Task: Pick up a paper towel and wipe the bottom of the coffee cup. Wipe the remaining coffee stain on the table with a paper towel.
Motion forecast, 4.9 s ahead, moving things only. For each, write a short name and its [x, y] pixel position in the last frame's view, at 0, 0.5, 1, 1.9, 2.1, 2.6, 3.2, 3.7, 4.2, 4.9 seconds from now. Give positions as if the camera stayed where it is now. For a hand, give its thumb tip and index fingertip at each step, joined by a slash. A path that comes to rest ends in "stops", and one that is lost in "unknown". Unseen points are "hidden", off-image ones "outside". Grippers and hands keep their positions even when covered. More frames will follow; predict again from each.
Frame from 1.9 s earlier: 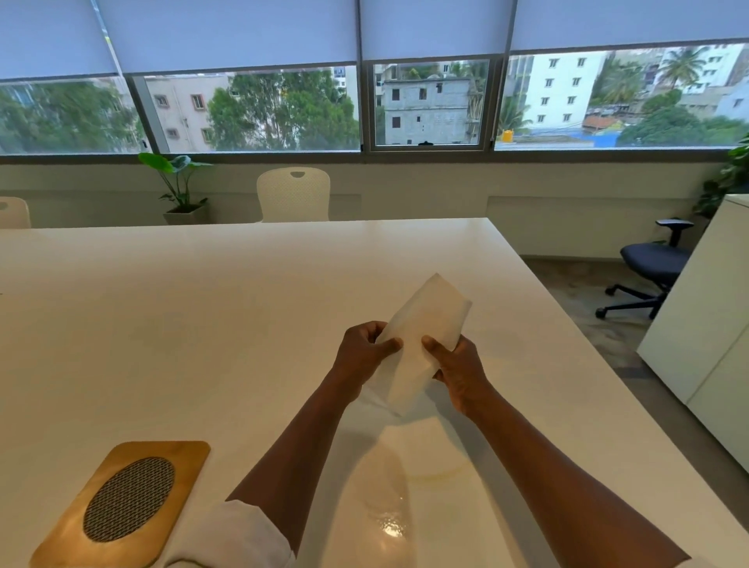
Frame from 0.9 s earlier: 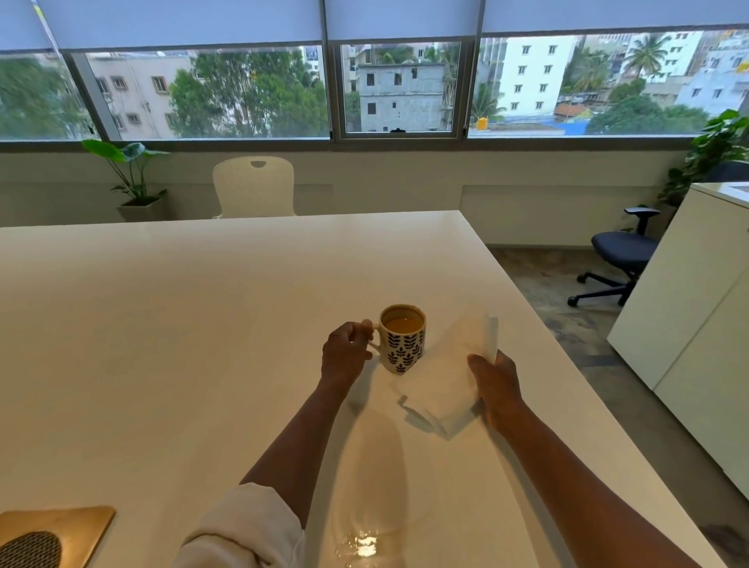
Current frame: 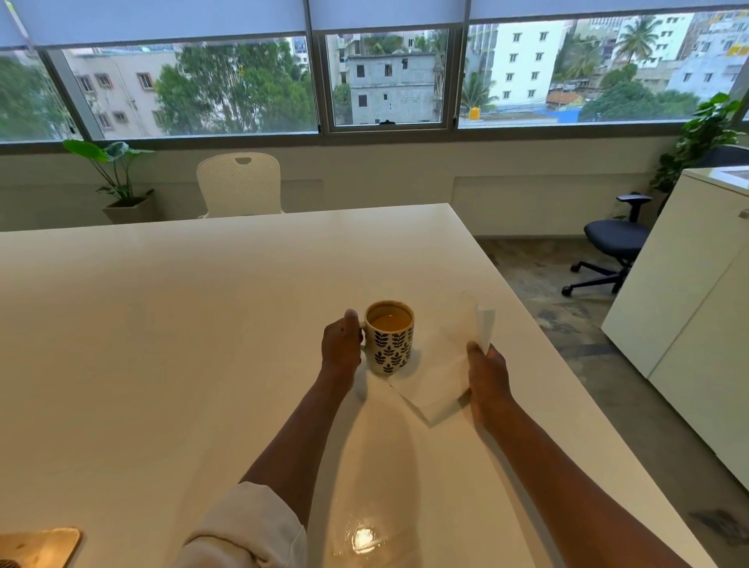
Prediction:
white paper towel: [445, 361] [490, 337] [431, 334] [373, 363] [357, 368] [327, 382] [358, 372] [292, 409] [354, 373] [301, 377]
leaf-patterned coffee mug: [389, 337] [387, 316] [390, 319] [342, 330] [325, 333] [295, 339] [298, 345] [280, 343] [261, 357] [269, 343]
left hand: [349, 309]/[360, 337] [340, 279]/[354, 312] [338, 276]/[357, 306] [298, 282]/[314, 312] [283, 281]/[304, 312] [259, 286]/[275, 314] [264, 288]/[276, 321] [246, 280]/[263, 315] [233, 295]/[242, 330] [233, 293]/[252, 325]
right hand: [470, 344]/[467, 340] [489, 340]/[490, 334] [452, 333]/[424, 317] [386, 335]/[367, 312] [366, 334]/[348, 317] [332, 366]/[342, 333] [356, 338]/[364, 318] [301, 379]/[301, 353] [347, 356]/[354, 325] [322, 375]/[302, 361]

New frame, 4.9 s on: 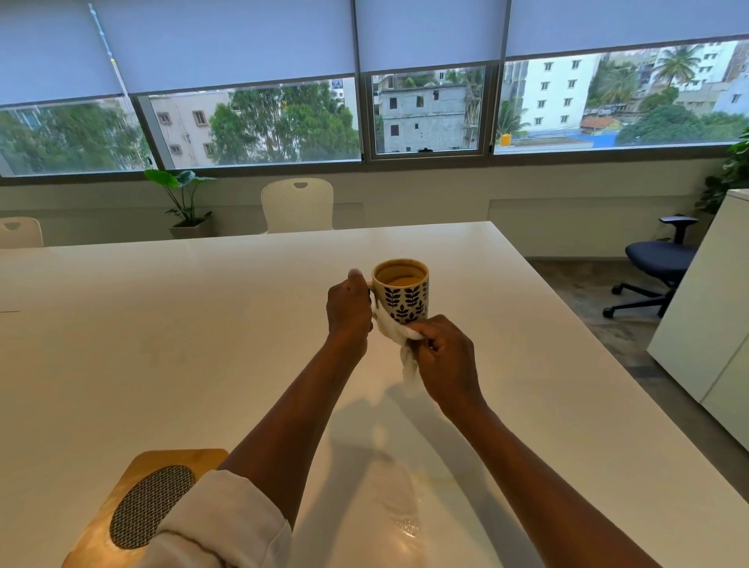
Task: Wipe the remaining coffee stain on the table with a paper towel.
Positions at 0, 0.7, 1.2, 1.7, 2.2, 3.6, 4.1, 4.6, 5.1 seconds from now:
white paper towel: [400, 337] [449, 363] [468, 348] [420, 351] [445, 385] [451, 376] [473, 345] [456, 368] [444, 388]
leaf-patterned coffee mug: [401, 295] [389, 302] [393, 303] [387, 302] [390, 299] [403, 311] [421, 313] [447, 317] [452, 320]
left hand: [351, 273]/[368, 296] [342, 280]/[356, 301] [348, 281]/[360, 302] [343, 282]/[356, 303] [346, 280]/[358, 300] [359, 293]/[369, 313] [378, 293]/[391, 315] [410, 296]/[422, 319] [416, 299]/[428, 322]
right hand: [416, 337]/[402, 325] [466, 390]/[467, 382] [490, 354]/[476, 337] [425, 345]/[421, 327] [466, 390]/[458, 361] [466, 381]/[458, 384] [492, 346]/[478, 342] [471, 367]/[462, 369] [451, 392]/[442, 390]

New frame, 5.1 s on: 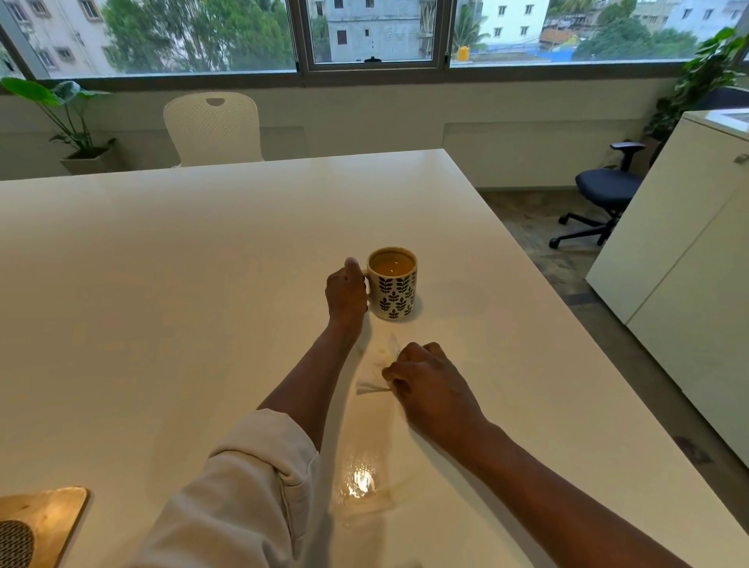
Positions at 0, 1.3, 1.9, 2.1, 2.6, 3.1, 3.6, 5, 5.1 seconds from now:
white paper towel: [380, 372] [304, 450] [433, 437] [494, 422] [309, 550] outside [400, 476] [467, 381] [456, 370]
left hand: [348, 258]/[363, 286] [267, 389]/[261, 355] [255, 425]/[246, 384] [252, 434]/[243, 392] stops
right hand: [390, 377]/[379, 374] [300, 496]/[309, 443] [423, 487]/[440, 425] [493, 459]/[504, 413] outside/[319, 518] outside [412, 457]/[405, 441] [478, 398]/[490, 364] [465, 387]/[480, 355]

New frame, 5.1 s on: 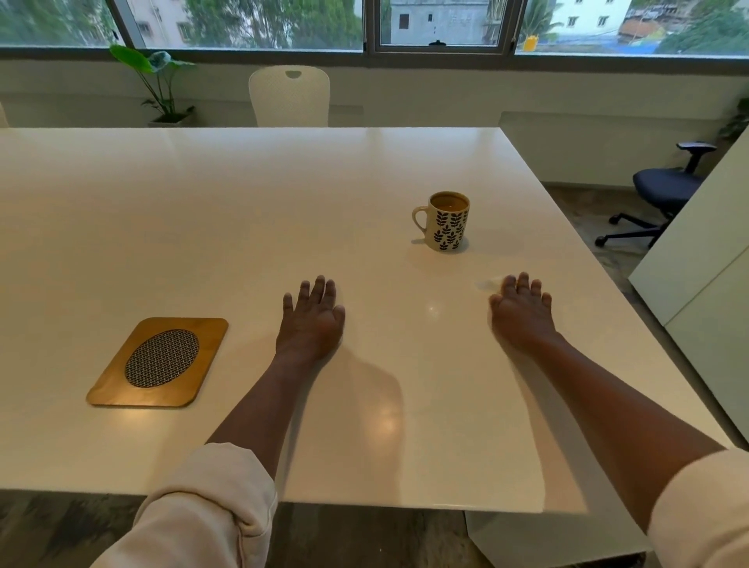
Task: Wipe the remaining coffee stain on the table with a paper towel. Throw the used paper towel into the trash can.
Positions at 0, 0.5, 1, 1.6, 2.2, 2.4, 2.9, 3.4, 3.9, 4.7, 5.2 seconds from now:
white paper towel: [491, 286] [404, 279] [355, 363] [494, 291] [361, 390] [411, 381] [450, 311] [488, 323] [590, 335] outside outside
left hand: [334, 306]/[327, 280] [333, 301]/[328, 280] [334, 291]/[323, 281] [333, 296]/[324, 282] [328, 294]/[324, 282] [329, 295]/[324, 282] [394, 323]/[395, 287] [500, 358]/[488, 294] [597, 342]/[598, 336] outside [746, 485]/outside
right hand: [497, 296]/[513, 278] [405, 289]/[418, 266] [357, 388]/[364, 338] [480, 304]/[516, 284] [373, 398]/[367, 359] [429, 390]/[421, 360] [469, 317]/[450, 318] [496, 309]/[480, 316] [607, 323]/[577, 317] outside outside

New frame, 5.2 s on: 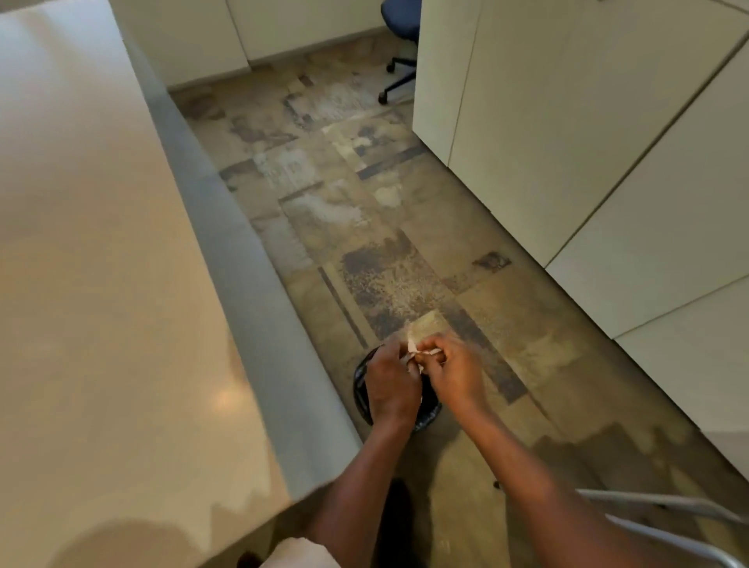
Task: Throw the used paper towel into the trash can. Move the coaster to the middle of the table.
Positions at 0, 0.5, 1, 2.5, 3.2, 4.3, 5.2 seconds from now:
left hand: [408, 359]/[415, 354] [403, 377]/[408, 363] [391, 393]/[384, 374] outside outside outside outside
right hand: [420, 357]/[417, 351] [416, 368]/[413, 363] [413, 384]/[417, 364] outside outside outside outside

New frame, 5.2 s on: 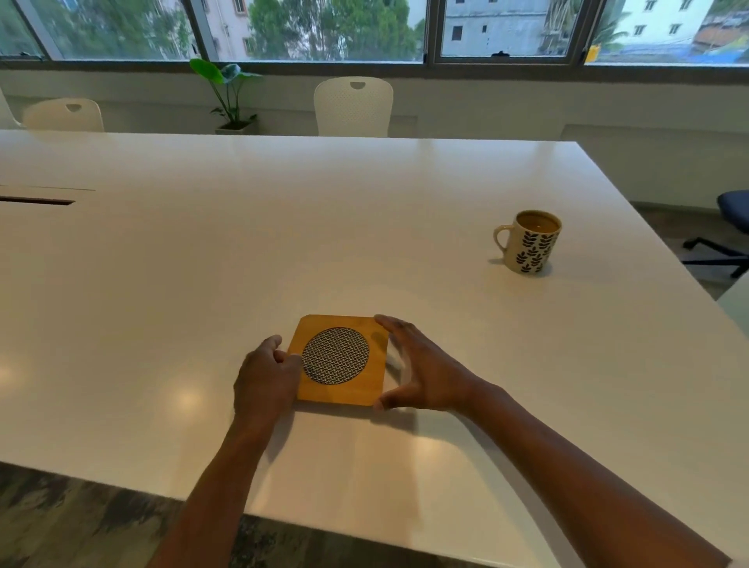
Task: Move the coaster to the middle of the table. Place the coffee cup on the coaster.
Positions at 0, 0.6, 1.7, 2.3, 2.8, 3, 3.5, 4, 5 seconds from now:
square wooden coaster with mesh center: [336, 356] [463, 354] [507, 358] stops
left hand: [291, 355]/[277, 335] [429, 350]/[393, 318] [514, 412]/[454, 321] [509, 405]/[453, 315] [500, 406]/[454, 317] [491, 363]/[453, 310] [484, 238]/[475, 234] [502, 225]/[503, 237] [510, 210]/[510, 233]
right hand: [370, 405]/[378, 317] [515, 406]/[513, 312] [543, 371]/[548, 307] [553, 410]/[540, 318] [558, 401]/[541, 319] [565, 348]/[571, 312] [570, 341]/[586, 311] stops

